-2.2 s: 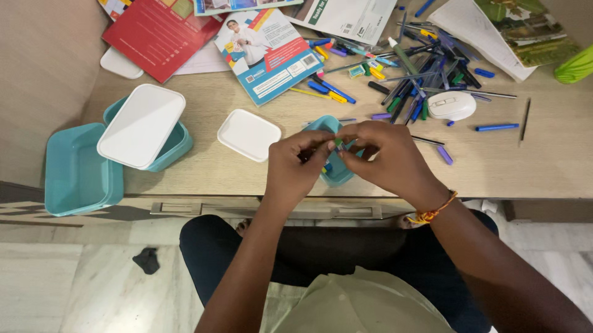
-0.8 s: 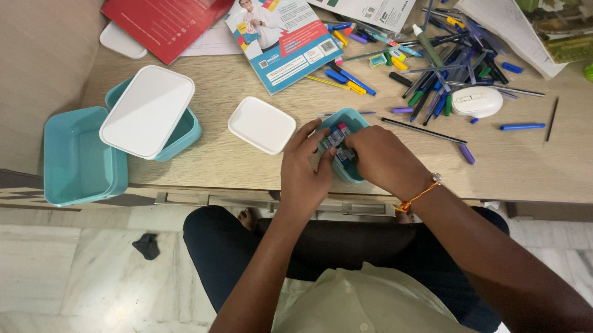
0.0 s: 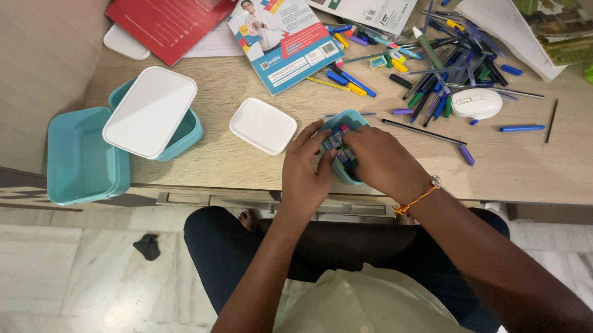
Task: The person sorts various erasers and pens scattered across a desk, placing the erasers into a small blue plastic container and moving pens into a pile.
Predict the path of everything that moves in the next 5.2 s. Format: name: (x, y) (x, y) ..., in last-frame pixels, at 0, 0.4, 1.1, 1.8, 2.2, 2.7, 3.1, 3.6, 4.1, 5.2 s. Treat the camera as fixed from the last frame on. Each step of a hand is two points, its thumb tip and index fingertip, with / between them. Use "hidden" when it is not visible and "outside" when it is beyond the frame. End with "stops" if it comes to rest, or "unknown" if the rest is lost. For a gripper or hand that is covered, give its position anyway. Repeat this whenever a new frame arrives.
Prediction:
small teal plastic container: (347, 146) (346, 147) (348, 147) (360, 150) (361, 147) (361, 147) (361, 147) (361, 147) (361, 147) (350, 149)
left hand: (333, 151)/(331, 131) (334, 152)/(331, 132) (333, 151)/(332, 130) (347, 142)/(348, 123) (386, 89)/(387, 81) (392, 65)/(398, 61) (392, 60)/(396, 63) (404, 58)/(421, 45) (404, 122)/(398, 112) (326, 138)/(321, 124)
right hand: (358, 167)/(351, 151) (349, 168)/(351, 151) (349, 164)/(351, 146) (381, 133)/(391, 132) (398, 142)/(405, 141) (414, 163)/(418, 157) (412, 162)/(418, 163) (410, 161)/(419, 165) (418, 149)/(428, 131) (362, 155)/(355, 148)

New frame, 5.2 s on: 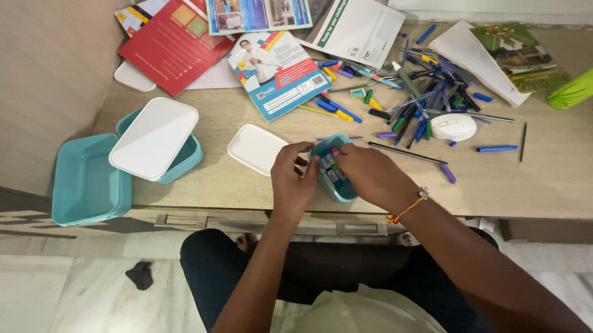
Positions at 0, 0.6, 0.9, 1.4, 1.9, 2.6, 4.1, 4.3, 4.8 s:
teal and white book with a person on the cover: (279, 73) (279, 73) (279, 73) (279, 73) (279, 73) (279, 73) (253, 59) (258, 60) (264, 66)
left hand: (318, 157)/(313, 144) (318, 158)/(312, 149) (317, 158)/(312, 149) (318, 158)/(312, 149) (318, 158)/(313, 149) (318, 158)/(314, 150) (261, 97)/(265, 84) (275, 94)/(278, 81) (312, 95)/(320, 84)
right hand: (351, 173)/(345, 167) (350, 174)/(345, 167) (348, 173)/(338, 162) (354, 163)/(343, 152) (354, 174)/(327, 134) (348, 188)/(326, 138) (373, 154)/(376, 157) stops

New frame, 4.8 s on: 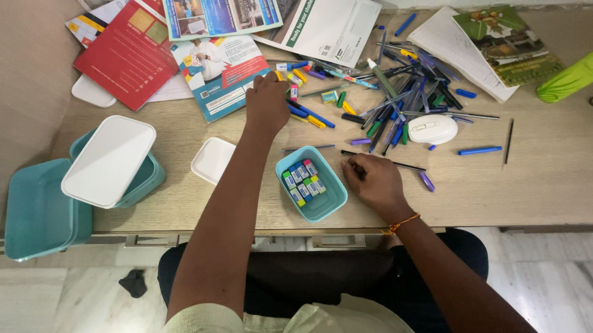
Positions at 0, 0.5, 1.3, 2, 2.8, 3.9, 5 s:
green-tipped eraser: (283, 93) (288, 95) (283, 123) (292, 171) (315, 175) (318, 188) (328, 182)
left hand: (281, 102)/(289, 89) (279, 107)/(287, 92) (280, 122)/(284, 108) (289, 174)/(299, 155) (327, 194)/(315, 160) (300, 193)/(292, 173) (300, 192)/(292, 172)
right hand: (342, 165)/(348, 167) (342, 166)/(350, 170) (344, 167)/(349, 165) (343, 178)/(348, 172) (321, 190)/(315, 167) (330, 185)/(327, 180) (339, 188)/(315, 140)

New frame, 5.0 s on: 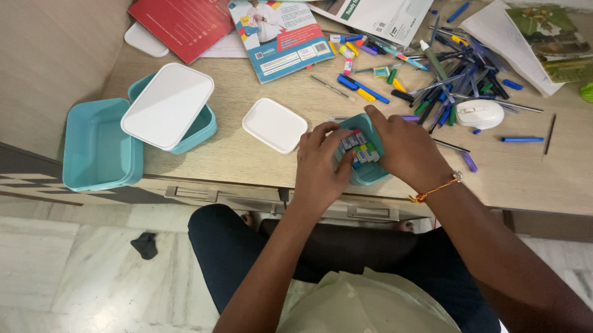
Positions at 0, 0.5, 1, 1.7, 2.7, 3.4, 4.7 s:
teal and white book with a person on the cover: (281, 37) (281, 37) (281, 37) (286, 33) (287, 30) (298, 19) (268, 37)
left hand: (353, 154)/(350, 132) (354, 154)/(348, 128) (349, 150)/(345, 126) (306, 80)/(305, 71) (307, 61)/(298, 62) (326, 66)/(313, 56) (290, 22)/(285, 37)
right hand: (385, 158)/(369, 107) (383, 155)/(371, 111) (382, 152)/(387, 103) (392, 140)/(397, 137) stops

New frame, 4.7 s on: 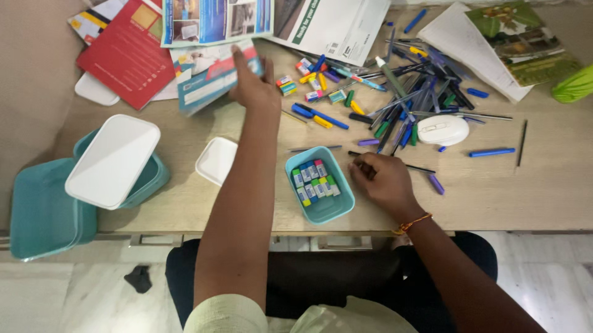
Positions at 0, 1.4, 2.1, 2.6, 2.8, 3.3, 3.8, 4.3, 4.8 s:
small teal plastic container: (320, 185) (320, 185) (320, 185) (320, 185) (320, 185) (313, 187) (312, 185) (309, 185) (304, 184)
orange-tipped eraser: hidden hidden (311, 171) (309, 190) (318, 182) hidden hidden hidden (309, 210)
teal and white book with a person on the cover: (215, 74) (138, 80) stops
blue magazine with photos: (218, 19) (176, 57) stops
left hand: (240, 52)/(240, 66) (281, 89)/(281, 78) (315, 185)/(304, 153) (324, 216)/(314, 183) (307, 200)/(299, 180) (291, 188)/(288, 164) stops
right hand: (351, 169)/(355, 165) (350, 168)/(355, 165) (364, 160)/(367, 159) (319, 203)/(320, 190) (325, 192)/(320, 177) (326, 207)/(314, 203) (327, 210)/(314, 202) (324, 213)/(314, 206) (314, 201)/(306, 192)

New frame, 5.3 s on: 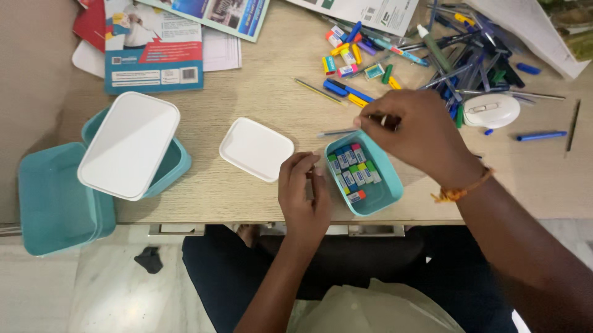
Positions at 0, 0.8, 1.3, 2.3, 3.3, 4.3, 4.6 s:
blue-tipped eraser: hidden hidden hidden (360, 50) (363, 202) stops
left hand: (317, 170)/(316, 155) (320, 177)/(318, 166) (319, 178)/(318, 168) (321, 178)/(318, 172) (332, 178)/(318, 159) (333, 178)/(321, 164) (334, 178)/(321, 163)
right hand: (359, 126)/(363, 118) (349, 58)/(355, 58) (355, 60)/(360, 54) (365, 60)/(356, 46) (373, 195)/(359, 195) (367, 200)/(356, 200) (362, 197)/(360, 199)

